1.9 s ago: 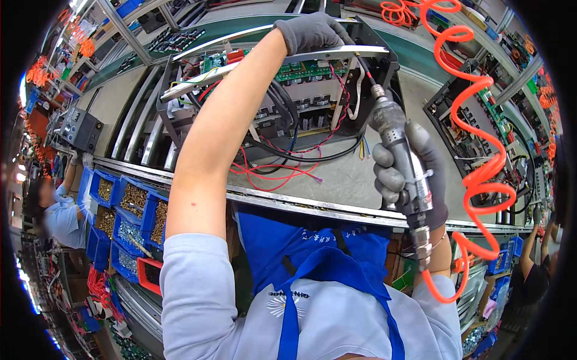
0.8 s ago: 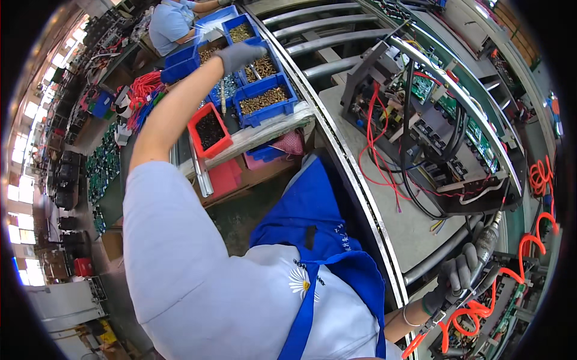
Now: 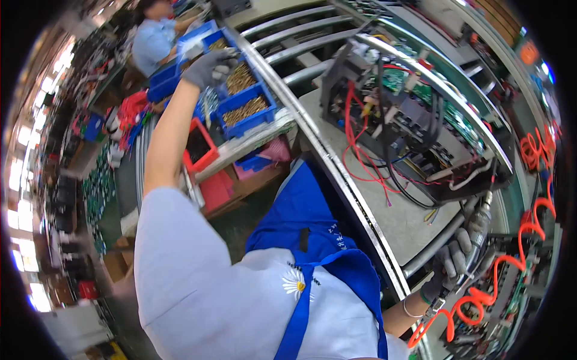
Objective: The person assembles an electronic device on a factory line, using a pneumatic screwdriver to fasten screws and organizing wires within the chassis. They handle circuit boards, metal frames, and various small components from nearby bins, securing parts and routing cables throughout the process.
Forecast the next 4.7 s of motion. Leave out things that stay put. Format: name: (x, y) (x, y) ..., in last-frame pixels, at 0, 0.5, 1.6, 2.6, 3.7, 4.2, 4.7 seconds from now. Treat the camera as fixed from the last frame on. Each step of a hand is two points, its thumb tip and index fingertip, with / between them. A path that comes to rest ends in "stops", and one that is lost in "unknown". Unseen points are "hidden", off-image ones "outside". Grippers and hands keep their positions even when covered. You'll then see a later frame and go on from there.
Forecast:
pneumatic screwdriver with orange coiled hose: (475, 238) (467, 239) (465, 242) (428, 233) (411, 180) (387, 170) (381, 163)
slim metal socket wrench: (225, 57) (511, 90) (517, 126) (227, 82) hidden hidden hidden
left hand: (231, 51)/(237, 54) (508, 110)/(506, 102) (497, 141)/(497, 134) (220, 80)/(225, 78) (419, 64)/(424, 67) (411, 65)/(418, 67) (405, 61)/(417, 67)
right hand: (491, 250)/(473, 221) (488, 241)/(471, 209) (490, 240)/(472, 215) (450, 255)/(426, 209) (423, 173)/(405, 155) (418, 165)/(381, 154) (413, 156)/(375, 150)

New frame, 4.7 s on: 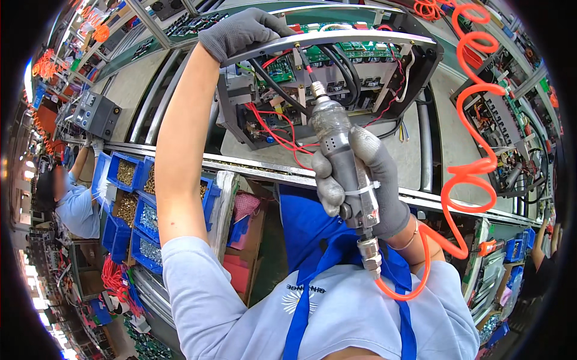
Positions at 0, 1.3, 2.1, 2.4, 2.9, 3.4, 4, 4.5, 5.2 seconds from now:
pneumatic screwdriver with orange coiled hose: (343, 157) (351, 146) (356, 146) (360, 148) (355, 150) (347, 155) (477, 210) hidden hidden
slim metal socket wrench: hidden (174, 176) (142, 80) (264, 5) (283, 7) (288, 9) hidden hidden hidden
left hand: (275, 42)/(289, 37) (171, 170)/(171, 181) (160, 71)/(175, 56) (280, 18)/(284, 14) (293, 23)/(294, 22) (294, 25)/(297, 23) (238, 5)/(239, 1) (154, 156)/(154, 154) (187, 188)/(159, 185)
right hand: (363, 126)/(327, 151) (383, 107)/(313, 115) (381, 111)/(328, 115) (380, 114)/(336, 117) (375, 117)/(335, 122) (368, 120)/(334, 141) (495, 199)/(483, 199) (503, 199)/(508, 198) (504, 130)/(521, 118)

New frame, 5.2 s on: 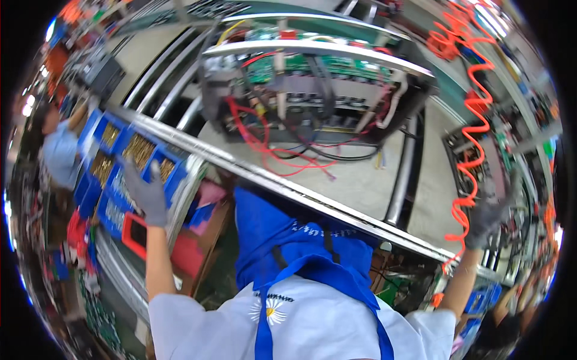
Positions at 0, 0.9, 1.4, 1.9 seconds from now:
open electronic device chassis with wires: (311, 90) (305, 77) (231, 63) (176, 60)
gray pallet board: (302, 144) (302, 144) (250, 116) (185, 108)
left hand: (157, 165)/(133, 157) (283, 164)/(262, 153) (283, 163)/(268, 148) (276, 161)/(258, 145)
right hand: (488, 178)/(510, 170) (439, 67)/(442, 57) (307, 22)/(319, 7) (222, 45)/(236, 18)

